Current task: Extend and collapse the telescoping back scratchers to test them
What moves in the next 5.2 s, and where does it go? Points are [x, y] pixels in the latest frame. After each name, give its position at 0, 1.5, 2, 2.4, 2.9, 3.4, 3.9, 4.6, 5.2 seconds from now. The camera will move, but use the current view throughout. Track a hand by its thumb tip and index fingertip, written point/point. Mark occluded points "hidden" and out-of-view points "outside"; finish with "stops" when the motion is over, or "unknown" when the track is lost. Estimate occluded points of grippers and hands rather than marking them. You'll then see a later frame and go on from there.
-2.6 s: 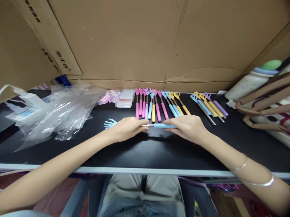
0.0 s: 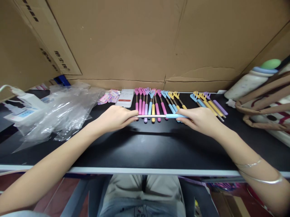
blue telescoping back scratcher: [159, 116] [157, 118] [156, 121] [156, 123] [157, 121] [155, 123] [157, 128] [155, 124] [154, 124]
left hand: [137, 118]/[131, 118] [137, 118]/[130, 120] [139, 119]/[132, 120] [141, 126]/[135, 127] [141, 122]/[135, 124] [143, 120]/[135, 120] [147, 125]/[139, 125] [144, 123]/[137, 124] [146, 125]/[139, 126]
right hand: [177, 118]/[179, 117] [171, 121]/[173, 122] [168, 125]/[171, 128] [169, 124]/[176, 122] [169, 123]/[176, 121] [167, 126]/[173, 132] [170, 129]/[181, 137] [166, 126]/[169, 126] [165, 127]/[173, 126]

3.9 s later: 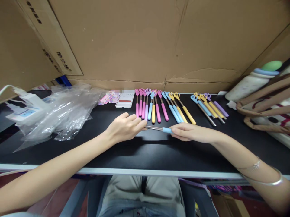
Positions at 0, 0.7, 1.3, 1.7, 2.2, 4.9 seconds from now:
blue telescoping back scratcher: [157, 129] [155, 125] [154, 125] [156, 125] [152, 121] [151, 131]
left hand: [147, 126]/[139, 126] [144, 124]/[138, 125] [146, 126]/[139, 126] [147, 126]/[141, 126] [141, 122]/[138, 120] [143, 130]/[137, 132]
right hand: [170, 130]/[181, 138] [166, 127]/[170, 127] [165, 128]/[173, 127] [166, 127]/[172, 123] [173, 123]/[175, 121] unknown

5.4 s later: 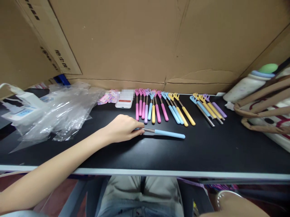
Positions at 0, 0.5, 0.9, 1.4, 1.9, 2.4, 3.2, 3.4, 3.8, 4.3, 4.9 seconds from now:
blue telescoping back scratcher: [150, 131] [150, 128] [151, 125] [152, 124] [151, 123] [151, 124] [154, 121] [155, 122] [155, 121] [153, 121] [156, 121]
left hand: [142, 130]/[136, 132] [142, 128]/[137, 128] [142, 126]/[138, 125] [141, 126]/[140, 125] [142, 124]/[140, 122] [141, 124]/[141, 122] [140, 122]/[137, 119] [141, 123]/[138, 119] [141, 122]/[137, 119] stops

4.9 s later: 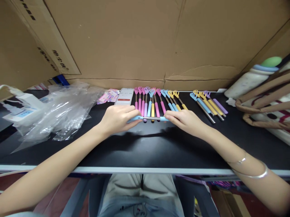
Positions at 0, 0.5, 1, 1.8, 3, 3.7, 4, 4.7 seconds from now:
left hand: [141, 119]/[137, 115] [142, 124]/[140, 119] [140, 127]/[139, 121] [141, 126]/[140, 122] [144, 124]/[140, 120] [144, 123]/[140, 119] [144, 121]/[141, 119] [143, 121]/[141, 117]
right hand: [166, 116]/[168, 122] [165, 118]/[166, 119] [162, 122]/[164, 120] [163, 121]/[166, 120] [163, 121]/[162, 121] [163, 122]/[163, 119] [163, 123]/[164, 120] [163, 121]/[163, 122]

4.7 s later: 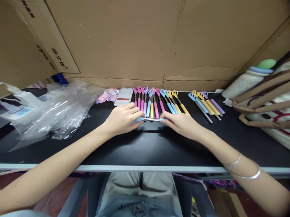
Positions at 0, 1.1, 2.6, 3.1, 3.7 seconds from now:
blue telescoping back scratcher: [155, 120] [154, 120] [159, 111] [159, 110] [156, 121]
left hand: [142, 120]/[141, 116] [141, 121]/[139, 119] [88, 110]/[84, 111] [86, 105]/[88, 106] [139, 120]/[132, 121]
right hand: [162, 121]/[162, 121] [160, 122]/[159, 121] [231, 116]/[229, 112] [230, 117]/[229, 115] [172, 123]/[176, 123]

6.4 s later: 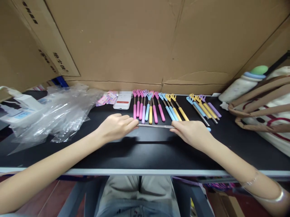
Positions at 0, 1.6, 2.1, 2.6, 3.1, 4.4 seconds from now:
blue telescoping back scratcher: [156, 126] [155, 117] [159, 117] [158, 114] [155, 125] [150, 127]
left hand: [138, 125]/[131, 126] [82, 116]/[76, 118] [86, 114]/[82, 110] [84, 109]/[82, 109] [131, 125]/[127, 126] [141, 128]/[139, 127]

